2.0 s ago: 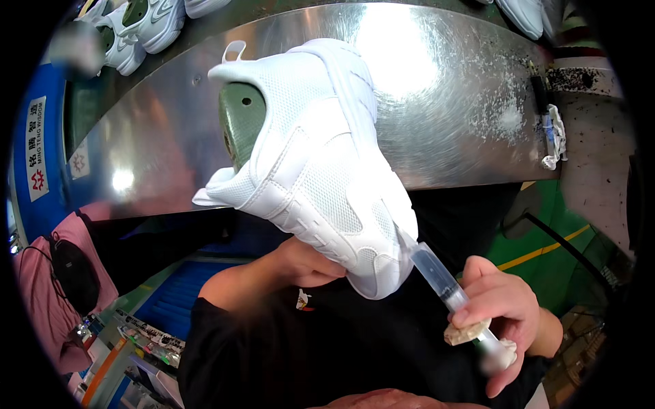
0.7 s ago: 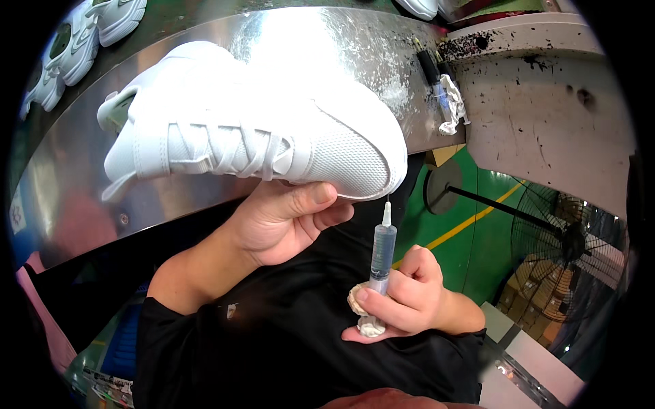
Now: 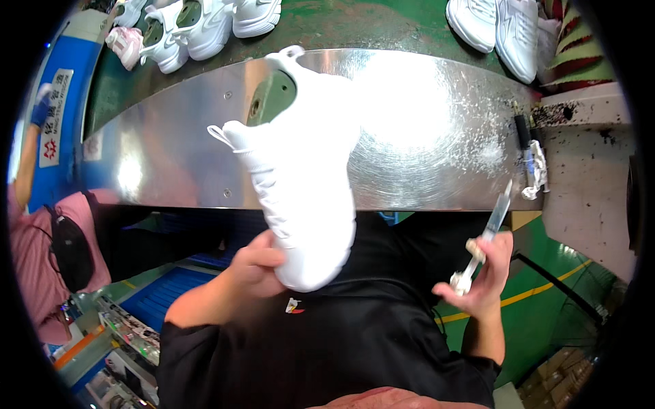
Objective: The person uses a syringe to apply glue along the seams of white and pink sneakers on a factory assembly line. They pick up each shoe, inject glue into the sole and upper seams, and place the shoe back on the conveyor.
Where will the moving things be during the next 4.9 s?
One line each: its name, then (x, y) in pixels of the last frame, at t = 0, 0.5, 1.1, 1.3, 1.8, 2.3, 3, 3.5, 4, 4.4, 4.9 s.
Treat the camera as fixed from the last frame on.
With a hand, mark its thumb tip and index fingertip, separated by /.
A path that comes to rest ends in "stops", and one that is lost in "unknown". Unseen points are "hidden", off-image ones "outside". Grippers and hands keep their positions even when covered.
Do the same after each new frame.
clear glue syringe: (485, 240) (473, 178) (490, 186) (484, 155) (482, 155) (481, 149) (498, 201) (495, 196) (468, 164) (409, 134) (439, 153)
white sneaker on green last: (299, 174) (275, 165) (296, 153) (338, 93) outside stops
white sneaker on green last: (256, 15) (256, 15) (256, 15) (256, 15) (256, 15) outside (313, 90) (294, 119) (259, 145) (240, 148) (258, 135)
left hand: (283, 258)/(316, 220) (231, 252)/(258, 220) (245, 244)/(268, 195) (289, 161)/(296, 122) (274, 35)/(247, 22) (266, 12)/outside (270, 29)/(281, 44) (259, 60)/(284, 25) (258, 149)/(278, 45) (254, 171)/(275, 53) (252, 133)/(271, 35)
right hand: (434, 287)/(482, 240) (428, 239)/(468, 177) (455, 239)/(489, 181) (443, 202)/(480, 153) (441, 198)/(477, 155) (444, 192)/(477, 147) (491, 253)/(505, 190) (524, 338)/(507, 194) unknown

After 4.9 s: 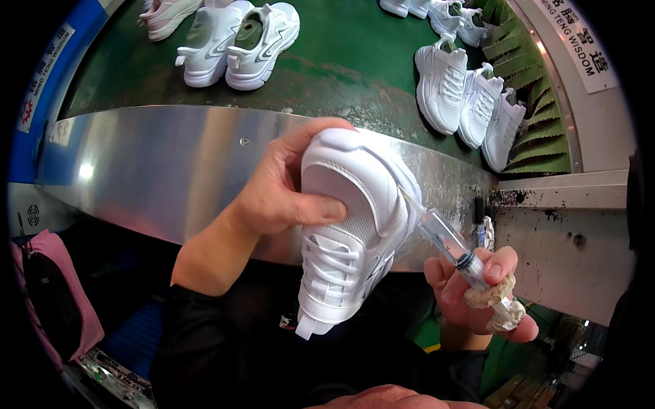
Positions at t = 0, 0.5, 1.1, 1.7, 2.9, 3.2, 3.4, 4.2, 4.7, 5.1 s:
clear glue syringe: (463, 259) (441, 255) (424, 261) (410, 293) (386, 285) (377, 279) (373, 281) (371, 287) (379, 315) (424, 349)
white sneaker on green last: (353, 227) (378, 210) (384, 202) (350, 214) (293, 220) (288, 226) (289, 232) (313, 243) (309, 245) (337, 249)
left hand: (338, 219)/(353, 128) (314, 171)/(331, 117) (305, 144)/(329, 119) (288, 115)/(318, 115) (200, 186)/(212, 168) (189, 237)/(196, 217) (205, 272)/(203, 234) (275, 324)/(285, 272) (294, 325)/(318, 288) (343, 320)/(364, 294)
right hand: (532, 338)/(495, 266) (506, 327)/(460, 265) (485, 323)/(446, 271) (461, 349)/(420, 301) (409, 352)/(392, 297) (393, 351)/(381, 292) (387, 350)/(377, 293) (389, 361)/(374, 302) (415, 384)/(385, 328) outside/(430, 365)

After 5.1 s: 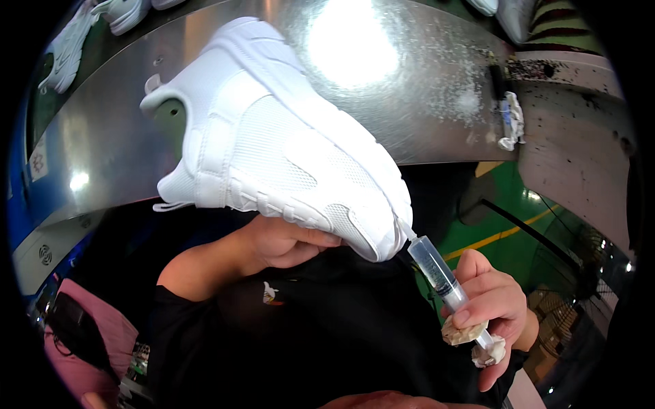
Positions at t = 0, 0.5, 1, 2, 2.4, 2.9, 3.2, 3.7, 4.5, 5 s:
clear glue syringe: (448, 290) (466, 284) (433, 267) (449, 166) (469, 161) (466, 108) (462, 102) (461, 103) (469, 133) (472, 163)
white sneaker on green last: (281, 143) (322, 128) (323, 105) (223, 129) (201, 124) (299, 54) outside stops
white sneaker on green last: outside outside outside outside outside outside outside outside (264, 43) (284, 47)
left hand: (331, 245)/(352, 205) (385, 197)/(410, 160) (392, 181)/(418, 159) (147, 222)/(156, 182) (114, 191)/(119, 165) (217, 173)/(226, 112) outside outside (210, 94)/(180, 34) outside
right hand: (479, 398)/(456, 323) (447, 383)/(457, 314) (394, 320)/(412, 295) (417, 241)/(449, 169) (471, 234)/(472, 159) (432, 156)/(465, 103) (426, 143)/(461, 96) (422, 150)/(456, 102) (444, 187)/(468, 128) (470, 224)/(478, 152)

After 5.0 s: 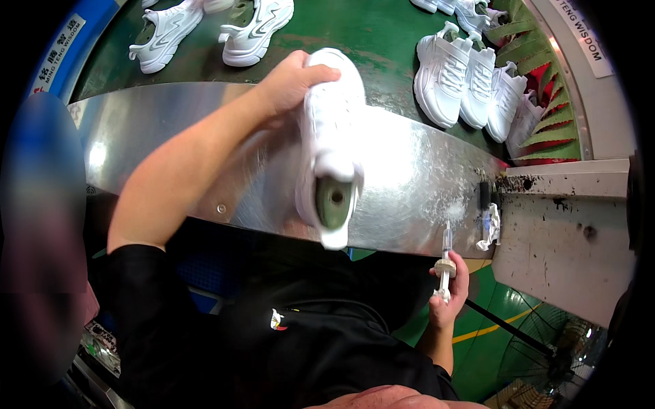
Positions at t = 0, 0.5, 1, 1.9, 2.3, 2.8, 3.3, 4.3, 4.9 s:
clear glue syringe: (446, 258) (473, 236) (451, 223) (439, 229) (425, 228) (413, 241) (403, 271) (395, 281) (375, 261)
white sneaker on green last: (331, 143) (332, 184) (336, 204) (328, 186) (320, 178) (321, 167) (316, 174) (300, 184) (263, 188)
left hand: (334, 71)/(327, 70) (306, 147)/(323, 81) (310, 206)/(339, 115) (301, 160)/(319, 84) (289, 132)/(311, 87) (282, 110)/(313, 90) (273, 93)/(309, 89) (260, 85)/(292, 89) (182, 163)/(196, 149)
right hand: (436, 301)/(454, 250) (533, 328)/(499, 245) (561, 319)/(493, 234) (514, 336)/(466, 248) (488, 325)/(451, 247) (474, 332)/(429, 255) (460, 346)/(414, 283) (436, 346)/(403, 291) (394, 340)/(380, 274)

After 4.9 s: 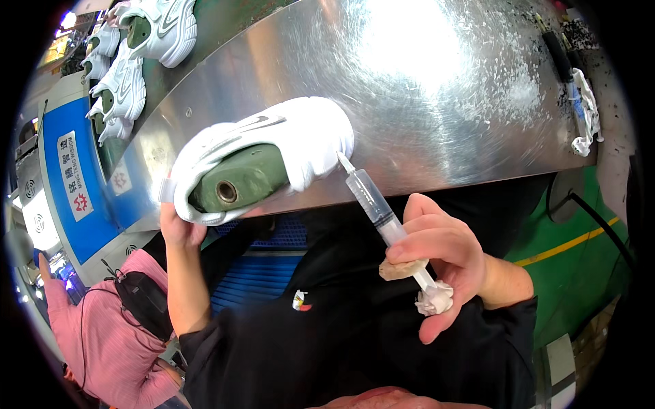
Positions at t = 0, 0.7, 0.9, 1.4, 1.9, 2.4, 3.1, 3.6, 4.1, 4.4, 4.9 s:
clear glue syringe: (389, 227) (381, 229) (381, 232) (366, 260) (396, 314) (466, 366) (464, 325) (474, 327) (522, 193) (494, 250) (389, 255)
white sneaker on green last: (261, 158) (280, 189) (282, 185) (288, 182) (295, 182) (322, 179) (333, 151) (330, 126) hidden hidden hidden
left hand: (176, 185)/(188, 160) (244, 266)/(254, 216) (263, 274)/(270, 218) (294, 286)/(311, 221) (317, 283)/(349, 233) (378, 267)/(404, 231) (418, 232)/(447, 195) (428, 224)/(456, 182) unknown
right hand: (421, 347)/(392, 254) (401, 345)/(381, 258) (399, 349)/(380, 262) (386, 373)/(360, 293) outside/(390, 349) outside/(441, 406) (412, 370)/(426, 350) (418, 350)/(445, 338) (497, 280)/(535, 181) (504, 406)/(509, 262) outside/(383, 298)

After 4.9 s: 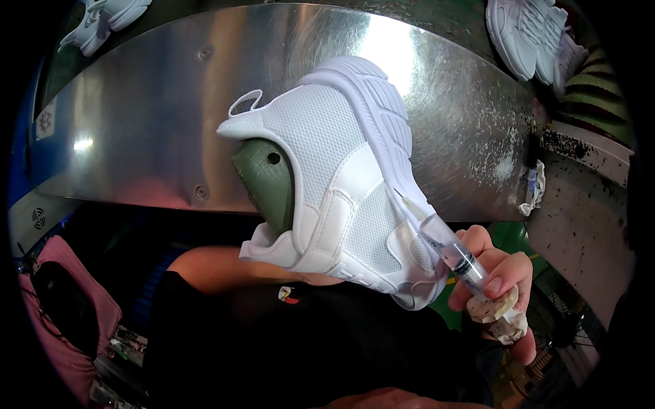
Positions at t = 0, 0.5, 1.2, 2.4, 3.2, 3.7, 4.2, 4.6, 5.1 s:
clear glue syringe: (464, 266) (459, 263) (500, 236) (457, 221) (574, 227) (505, 176) (501, 179) (497, 177) (492, 200)
white sneaker on green last: hidden hidden hidden hidden hidden (389, 103) (515, 11) stops
white sneaker on green last: outside outside outside outside outside outside outside outside (278, 54)
right hand: (530, 362)/(489, 289) (520, 367)/(485, 288) (504, 302)/(506, 226) (515, 369)/(474, 249) (565, 342)/(580, 222) (466, 218)/(502, 171) (460, 218)/(503, 180) (455, 212)/(499, 173) (457, 243)/(494, 191)

